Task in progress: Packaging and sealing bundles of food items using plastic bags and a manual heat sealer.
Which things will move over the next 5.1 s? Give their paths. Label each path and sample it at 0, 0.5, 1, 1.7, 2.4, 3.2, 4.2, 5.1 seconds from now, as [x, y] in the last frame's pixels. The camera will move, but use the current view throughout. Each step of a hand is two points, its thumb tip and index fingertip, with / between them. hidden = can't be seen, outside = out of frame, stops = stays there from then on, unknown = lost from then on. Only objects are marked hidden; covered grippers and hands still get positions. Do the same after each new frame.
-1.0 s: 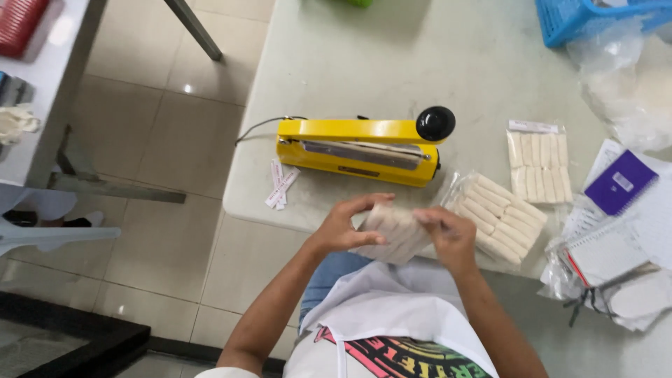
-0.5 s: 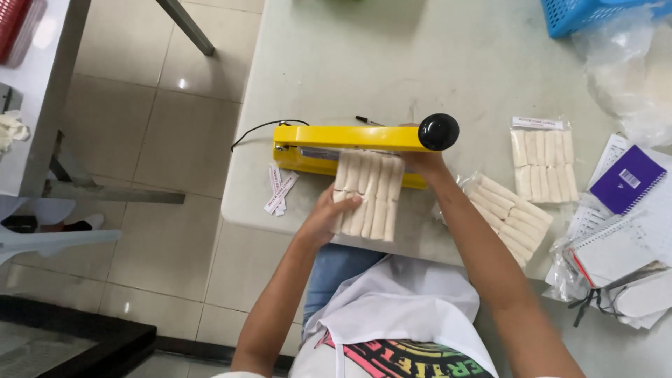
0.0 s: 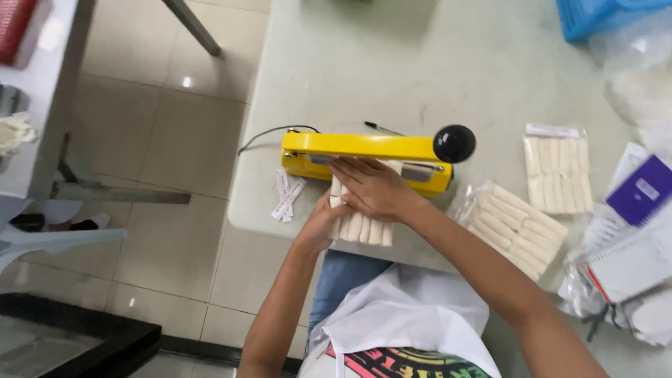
clear plastic bag of white rolls: [364, 210] [363, 197] [364, 196] [361, 196] [369, 202] [391, 221] [417, 227] [407, 227]
white printed paper label strip: [289, 198] [289, 198] [289, 198] [289, 198] [289, 198] [292, 190] [436, 229] [421, 230]
left hand: [357, 204]/[354, 185] [356, 204]/[351, 185] [355, 200]/[351, 183] [356, 198]/[351, 183] [366, 213]/[363, 190] [296, 198]/[285, 188] [407, 206]/[408, 216] [425, 220]/[421, 216]
right hand: [343, 194]/[331, 165] [367, 151]/[346, 129] [418, 132]/[433, 141] [431, 140]/[436, 158] [456, 158]/[472, 154] [420, 223]/[420, 224] [425, 224]/[423, 219] [432, 218]/[430, 214]

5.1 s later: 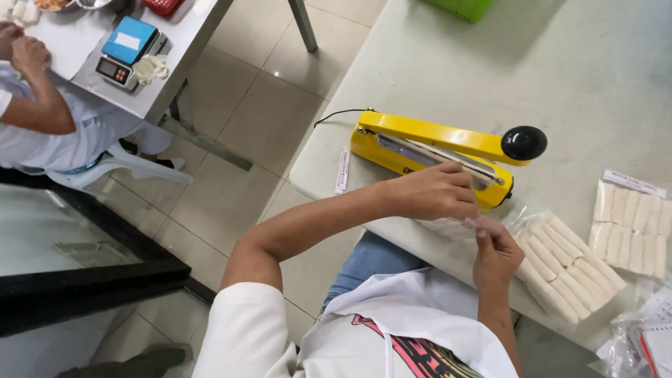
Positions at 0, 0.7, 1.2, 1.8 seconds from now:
white printed paper label strip: [469, 220] [470, 215] [469, 213] [464, 200]
left hand: [475, 216]/[472, 212] [450, 206]/[452, 204] [454, 211]/[457, 206] [443, 228]/[446, 214]
right hand: [479, 226]/[478, 222] [495, 225]/[482, 218] [496, 227]/[484, 219] [507, 216]/[494, 212]

